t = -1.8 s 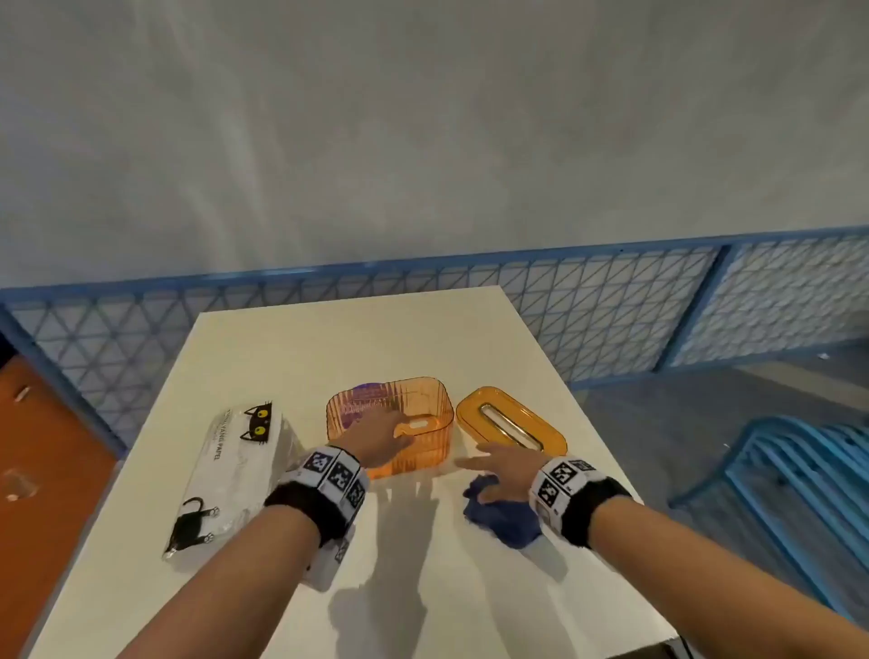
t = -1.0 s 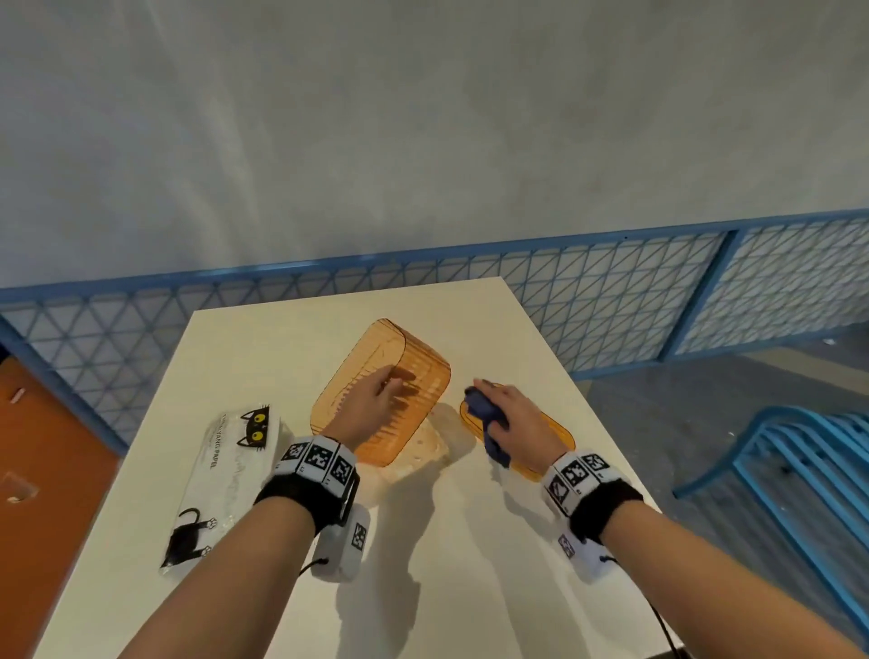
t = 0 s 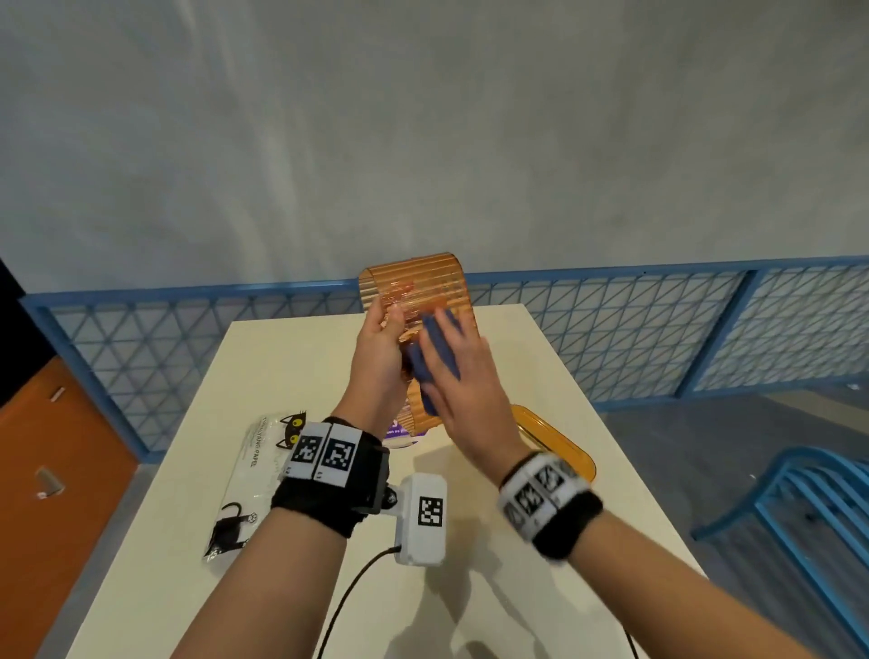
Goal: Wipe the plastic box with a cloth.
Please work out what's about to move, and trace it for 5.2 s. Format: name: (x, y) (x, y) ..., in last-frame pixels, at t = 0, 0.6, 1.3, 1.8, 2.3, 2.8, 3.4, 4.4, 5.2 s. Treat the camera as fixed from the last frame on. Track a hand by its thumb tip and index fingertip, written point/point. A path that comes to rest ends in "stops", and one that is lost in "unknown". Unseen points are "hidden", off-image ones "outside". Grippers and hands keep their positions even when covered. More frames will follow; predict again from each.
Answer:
orange ribbed plastic box: (417, 340) (411, 357) (391, 364) (406, 391) (404, 386) (385, 372) (424, 397) (398, 409) (431, 409)
dark blue cloth: (433, 353) (441, 298) (398, 297) (410, 325) (390, 406) (387, 384) (413, 344) (394, 364) (532, 487)
left hand: (399, 304)/(413, 285) (417, 340)/(423, 306) (396, 317)/(406, 305) (402, 336)/(419, 323) (376, 355)/(406, 353) (380, 352)/(388, 328) (438, 389)/(426, 351) (395, 361)/(405, 348) (417, 461)/(443, 447)
right hand: (426, 380)/(427, 328) (433, 275)/(421, 241) (379, 279)/(363, 262) (390, 295)/(377, 288) (410, 447)/(379, 391) (388, 372)/(361, 330) (417, 330)/(401, 293) (381, 336)/(359, 317) (511, 460)/(512, 468)

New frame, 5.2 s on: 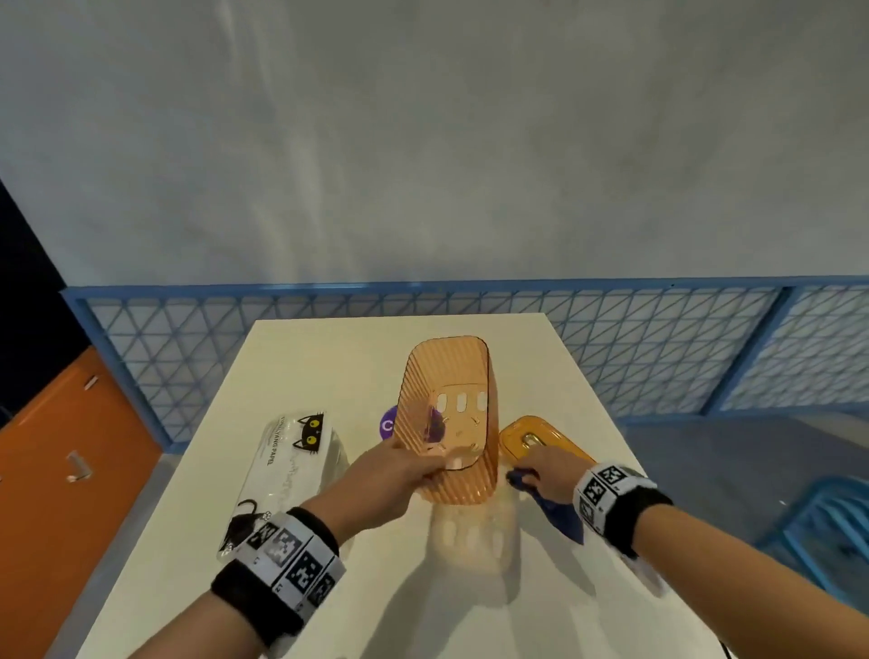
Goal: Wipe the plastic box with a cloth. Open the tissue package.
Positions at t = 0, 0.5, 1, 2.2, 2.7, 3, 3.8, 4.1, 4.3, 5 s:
orange ribbed plastic box: (448, 419) (447, 471) (443, 464) stops
dark blue cloth: (549, 504) (524, 536) (521, 529) (509, 531) stops
tissue package with cat print: (282, 482) (282, 482) (282, 482) (282, 482) (287, 501) (271, 510) (264, 511) (254, 502) (253, 503) (279, 512)
left hand: (432, 470)/(459, 458) (384, 469)/(410, 475) (392, 458)/(387, 442) (348, 446)/(343, 413) (247, 538)/(256, 497) (182, 520)/(203, 514) (162, 472)/(200, 482) (177, 468)/(197, 469) (171, 510)/(190, 510) (160, 563)/(146, 540)
right hand: (528, 474)/(528, 482) (532, 540)/(509, 498) (542, 552)/(520, 502) (496, 494)/(491, 493) (361, 498)/(344, 492) (353, 494)/(349, 503) (309, 424)/(294, 409) (276, 411)/(275, 414) (271, 410)/(269, 418) (310, 396)/(308, 398)

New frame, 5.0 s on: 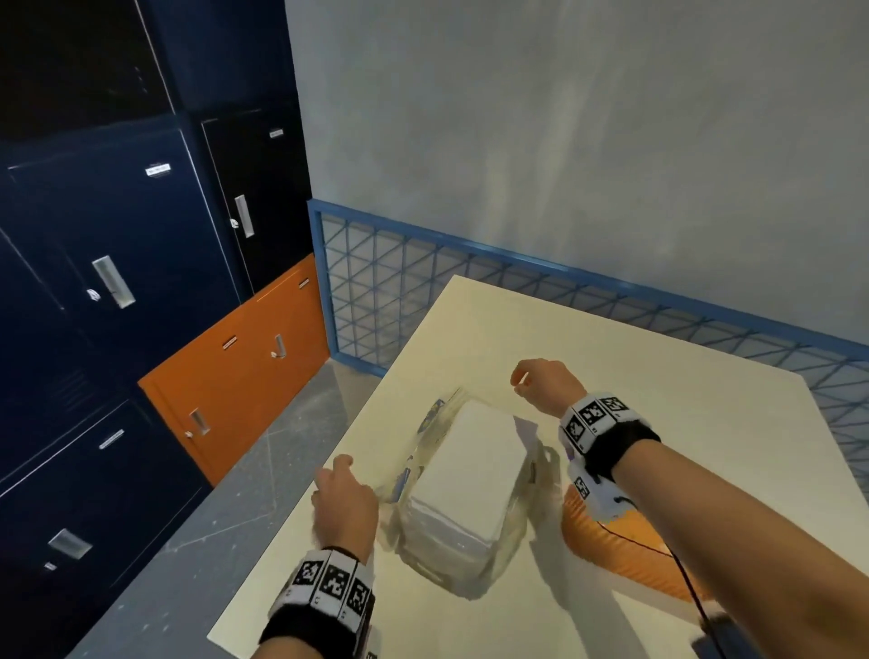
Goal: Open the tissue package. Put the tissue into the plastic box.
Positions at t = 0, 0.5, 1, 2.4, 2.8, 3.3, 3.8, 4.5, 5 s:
stack of white tissues: hidden hidden hidden (541, 413) (536, 435) (482, 415) (481, 439) (642, 474) (668, 522)
left hand: (356, 487)/(348, 458) (513, 463)/(485, 441) (507, 457)/(482, 443) (501, 455)/(526, 440) (511, 473)/(488, 409) (429, 423)/(435, 392) (438, 448)/(435, 422) (592, 439)/(577, 435) (621, 481)/(623, 447)
right hand: (519, 383)/(513, 383) (728, 514)/(747, 481) (769, 564)/(750, 566) (633, 410)/(596, 460) (561, 432)/(550, 411) (534, 426)/(529, 392) (530, 461)/(523, 427) (706, 496)/(709, 497) (731, 537)/(731, 547)

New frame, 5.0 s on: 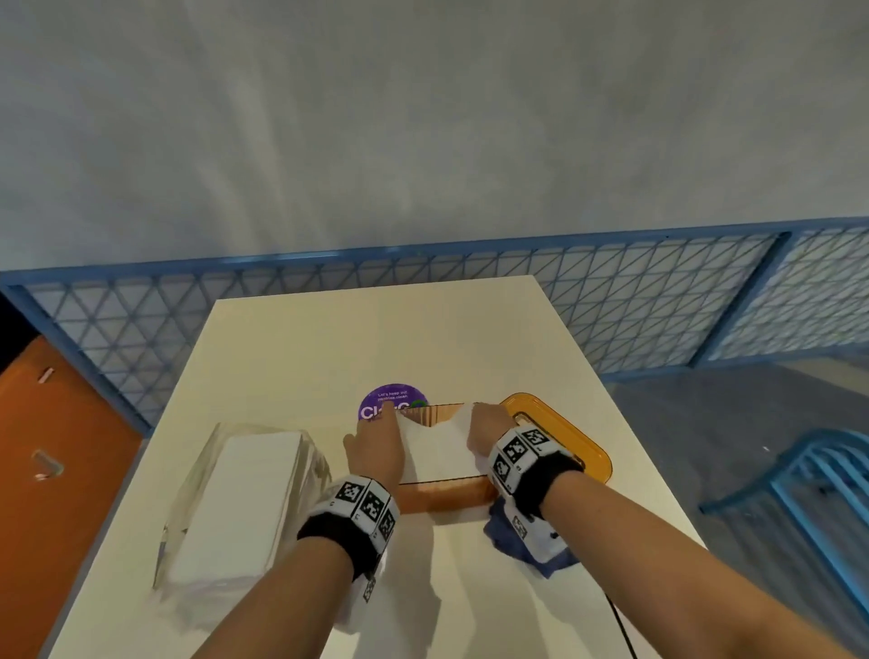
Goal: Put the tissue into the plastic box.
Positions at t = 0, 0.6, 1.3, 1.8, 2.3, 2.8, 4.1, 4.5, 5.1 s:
stack of white tissues: (437, 447) (438, 458) (424, 467) (424, 467) (424, 467) (424, 467) (424, 467) (424, 467) hidden
stack of white tissues: hidden hidden hidden hidden (183, 491) (150, 492) (38, 573) (45, 561) (293, 469)
left hand: (388, 435)/(386, 404) (416, 457)/(422, 441) (337, 427)/(339, 408) (287, 483)/(248, 472) (244, 480)/(249, 482) (219, 476)/(223, 462) (173, 522)/(165, 500) (167, 524)/(153, 501) (356, 413)/(353, 413)
right hand: (477, 435)/(482, 441) (464, 439)/(459, 434) (460, 409)/(452, 399) (495, 440)/(490, 406) (495, 442)/(490, 401) (494, 440)/(491, 401) (276, 469)/(275, 438) (283, 466)/(281, 435) (446, 433)/(449, 429)

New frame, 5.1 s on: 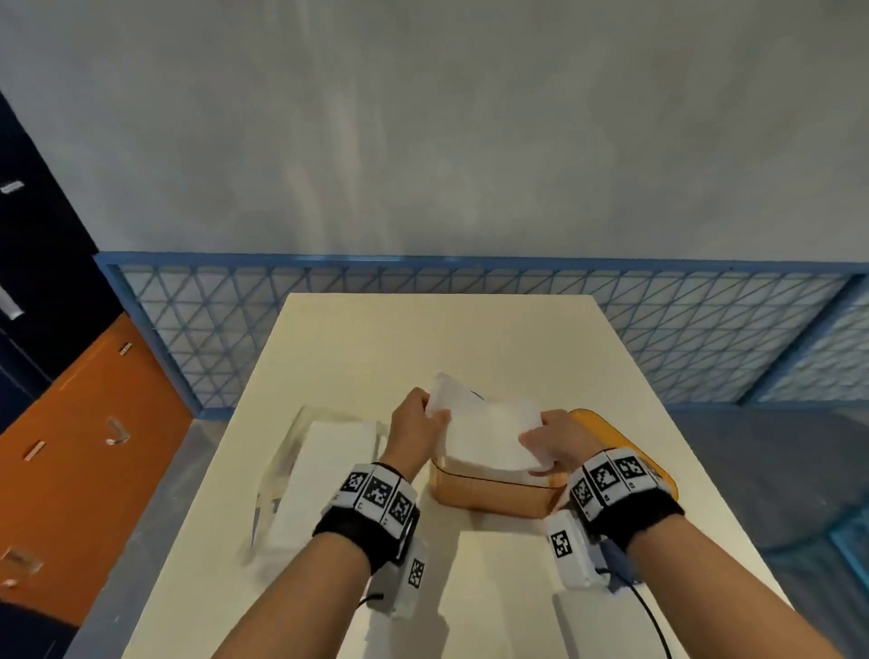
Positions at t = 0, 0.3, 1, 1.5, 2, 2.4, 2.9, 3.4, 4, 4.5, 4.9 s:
stack of white tissues: (485, 433) (522, 457) (520, 477) (489, 507) stops
stack of white tissues: hidden hidden hidden hidden hidden hidden (328, 455) (368, 392) (350, 425) (320, 449) (324, 464)
left hand: (441, 408)/(437, 407) (456, 448)/(451, 440) (455, 469)/(450, 457) (462, 455)/(461, 443) (372, 474)/(337, 463) (349, 456)/(332, 461) (339, 470)/(337, 456) (339, 436)/(351, 402) (285, 477)/(242, 443) (264, 487)/(254, 459) (274, 499)/(271, 487)
right hand: (523, 437)/(524, 434) (544, 460)/(547, 456) (513, 459)/(507, 450) (513, 455)/(499, 443) (550, 445)/(538, 423) (552, 446)/(538, 423) (552, 448)/(538, 424) (396, 367)/(382, 416) (358, 415)/(347, 399) (362, 433)/(351, 407) (373, 456)/(370, 431)

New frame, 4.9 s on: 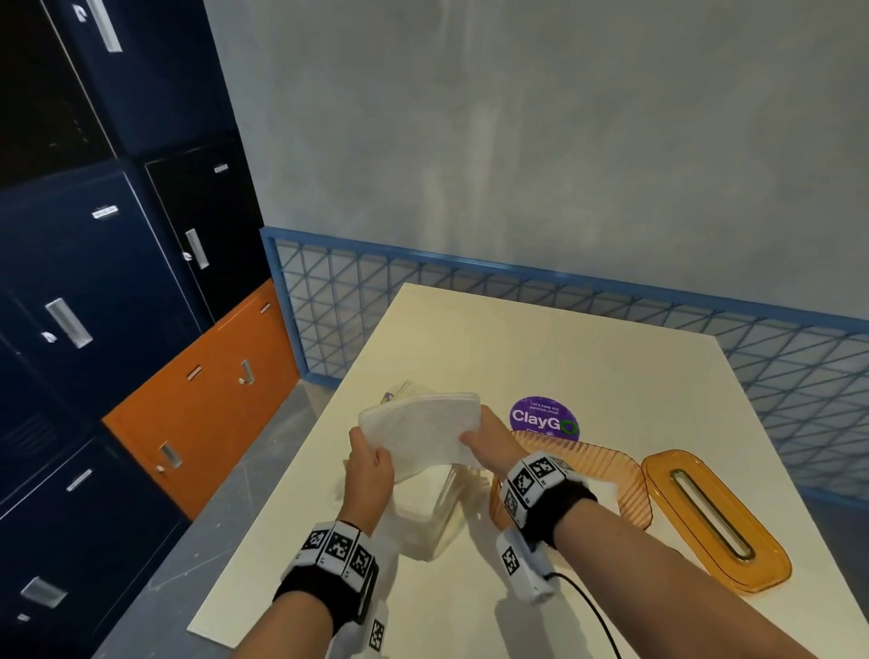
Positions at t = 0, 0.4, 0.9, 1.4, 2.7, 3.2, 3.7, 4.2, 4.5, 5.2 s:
stack of white tissues: (421, 431) (546, 432) (581, 483) (579, 489) stops
stack of white tissues: hidden hidden hidden hidden hidden (422, 430) (423, 430) (490, 401) (450, 410) (427, 437)
left hand: (377, 448)/(376, 436) (481, 423)/(478, 430) (505, 455)/(511, 436) (538, 483)/(537, 478) (445, 454)/(432, 443) (440, 442)/(429, 437) (431, 454)/(428, 437) (448, 438)/(475, 403) (403, 428)/(387, 400) (376, 442)/(381, 423)
right hand: (464, 436)/(463, 414) (586, 438)/(586, 431) (620, 492)/(621, 481) (600, 499)/(595, 490) (637, 465)/(629, 448) (637, 465)/(629, 449) (636, 465)/(628, 448) (518, 358)/(497, 385) (470, 393)/(464, 370) (472, 445)/(475, 420)

